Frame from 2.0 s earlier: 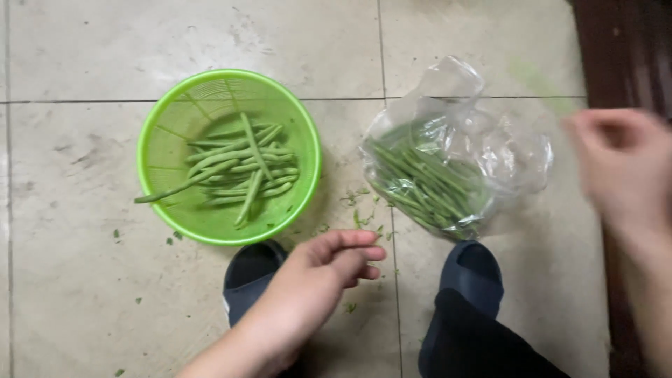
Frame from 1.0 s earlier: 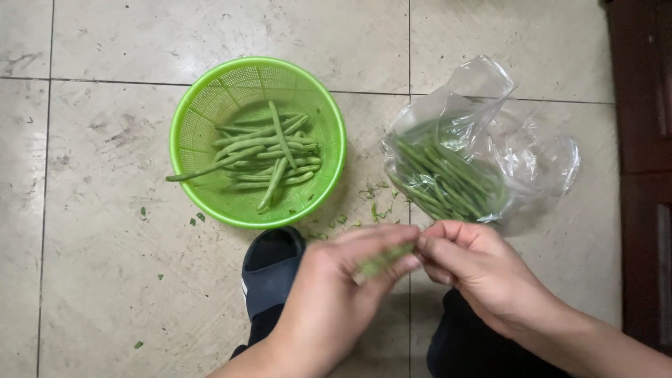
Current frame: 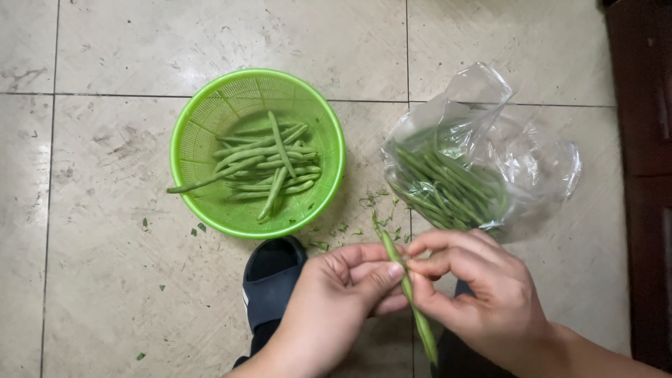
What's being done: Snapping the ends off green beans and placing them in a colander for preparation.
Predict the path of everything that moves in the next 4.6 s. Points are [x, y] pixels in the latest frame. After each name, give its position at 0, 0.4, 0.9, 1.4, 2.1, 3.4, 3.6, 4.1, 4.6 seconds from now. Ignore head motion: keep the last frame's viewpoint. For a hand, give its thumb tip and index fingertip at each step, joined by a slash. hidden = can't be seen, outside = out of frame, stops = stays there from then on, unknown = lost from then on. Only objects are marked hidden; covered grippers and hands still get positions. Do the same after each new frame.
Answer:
green bean: [408, 292] [349, 229] [355, 232] [375, 252] [372, 255] [261, 112] stops
green bean: hidden hidden hidden hidden hidden hidden [501, 139] [465, 250] [415, 264]
left hand: [391, 274]/[397, 262] [323, 225]/[334, 209] [320, 230]/[330, 215] [350, 245]/[364, 243] [372, 272]/[380, 244] [347, 246]/[361, 233] [347, 248]/[362, 236] [420, 278]/[421, 229] [408, 283]/[410, 266]
right hand: [415, 288]/[419, 276] [436, 305]/[440, 305] [425, 264]/[412, 250] [431, 288]/[434, 278] [440, 266]/[429, 252] [481, 137]/[486, 140] [524, 146]/[522, 143] [553, 255]/[533, 234] [447, 272]/[438, 255]

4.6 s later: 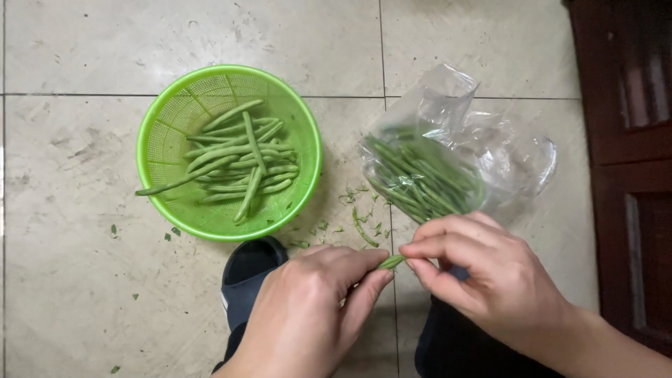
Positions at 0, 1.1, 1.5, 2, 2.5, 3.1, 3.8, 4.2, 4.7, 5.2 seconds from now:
green bean: [386, 264] [344, 234] [338, 231] [357, 244] [398, 263] [385, 262] [219, 132] stops
clear plastic bag of green beans: [446, 161] [446, 161] [446, 161] [446, 161] [446, 161] [446, 161] [446, 161] [446, 161] [431, 162] [432, 163]
left hand: [381, 283]/[384, 265] [310, 227]/[326, 211] [305, 224]/[319, 209] [322, 229]/[313, 201] [384, 278]/[395, 255] [385, 282]/[395, 259] [240, 213]/[232, 204] [291, 229]/[300, 202] [300, 236]/[317, 216] [312, 241]/[326, 224]
right hand: [420, 269]/[410, 253] [412, 309]/[424, 301] [408, 258]/[393, 246] [415, 272]/[415, 279] [421, 273]/[411, 279] [403, 277]/[396, 284] [418, 267]/[394, 247] [473, 128]/[469, 128] [454, 140]/[455, 135] [460, 144]/[456, 140]

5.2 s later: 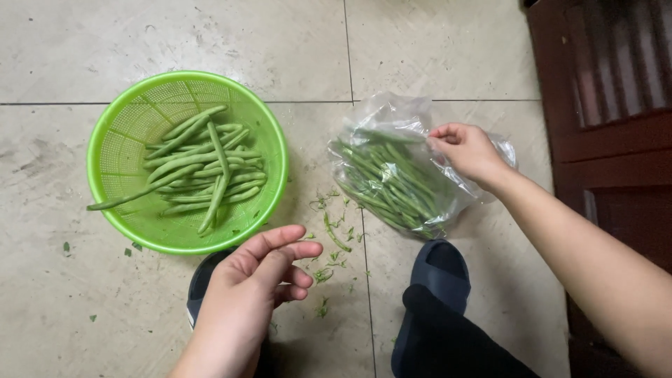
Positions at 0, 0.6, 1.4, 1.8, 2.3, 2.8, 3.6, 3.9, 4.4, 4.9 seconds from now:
green bean: hidden hidden hidden hidden [418, 135] [376, 259] [363, 315] [364, 320] [362, 324] [341, 299]
left hand: [285, 253]/[300, 234] [287, 257]/[301, 238] [288, 258]/[303, 240] [288, 258]/[303, 241] [286, 258]/[303, 242] [360, 287]/[363, 251] [351, 294]/[359, 270] [342, 282]/[352, 262] [328, 273]/[348, 255] [296, 253]/[318, 242]
right hand: [432, 147]/[429, 142] [439, 148]/[427, 143] [430, 156]/[431, 155] [425, 155]/[429, 154] [478, 140]/[479, 138] [416, 246]/[399, 241] [360, 273]/[356, 254] [361, 279]/[355, 263] [353, 300]/[348, 280] [361, 320]/[351, 307]

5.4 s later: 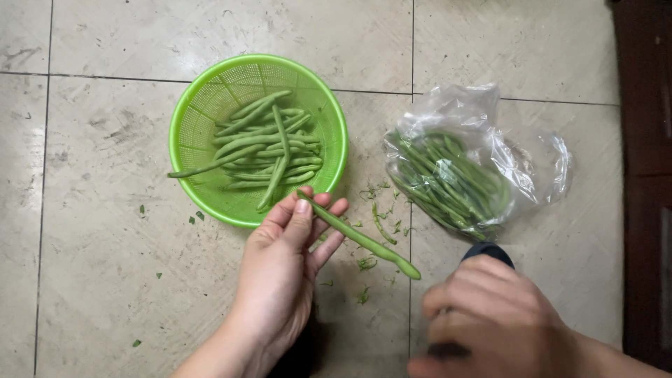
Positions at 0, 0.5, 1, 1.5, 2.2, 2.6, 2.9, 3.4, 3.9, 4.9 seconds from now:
green bean: [359, 236] [359, 224] [364, 244] [378, 258] [368, 242] [361, 239] [359, 244] [373, 239] [321, 207] [286, 160]
clear plastic bag of green beans: [466, 163] [466, 163] [466, 163] [466, 163] [466, 163] [466, 163] [466, 163] [466, 163] [466, 163] [458, 176]
left hand: [302, 204]/[318, 192] [306, 206]/[328, 199] [358, 233]/[381, 241] [373, 250]/[390, 248] [367, 249]/[373, 227] [363, 239]/[369, 240] [365, 240]/[373, 247] [378, 248]/[384, 226] [325, 208]/[339, 205] [348, 227]/[366, 214]
right hand: [415, 353]/[443, 346] [434, 264]/[423, 246] [437, 268]/[435, 258] [419, 306]/[409, 308] [459, 270]/[457, 249] [419, 295]/[413, 281] [418, 289]/[416, 285] [418, 304]/[417, 298] [458, 264]/[455, 275] [420, 231]/[398, 219]

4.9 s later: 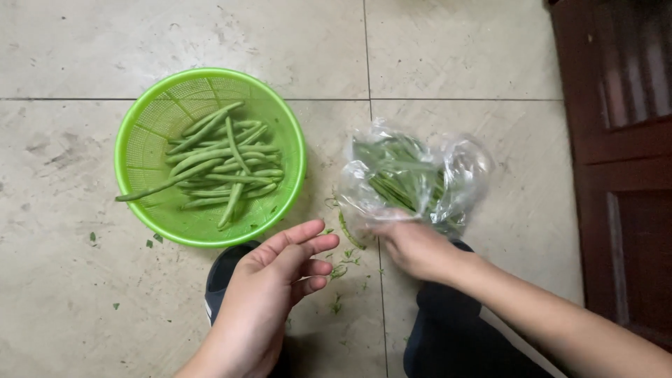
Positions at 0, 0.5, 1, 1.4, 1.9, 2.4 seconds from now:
green bean: hidden hidden hidden [338, 319] [379, 303] [288, 235]
left hand: [304, 245]/[324, 228] [305, 247]/[324, 234] [341, 253]/[342, 215] [356, 289]/[370, 286] [354, 278]/[364, 279] [251, 226]/[261, 212]
right hand: [385, 238]/[363, 226] [412, 157]/[415, 150] unknown

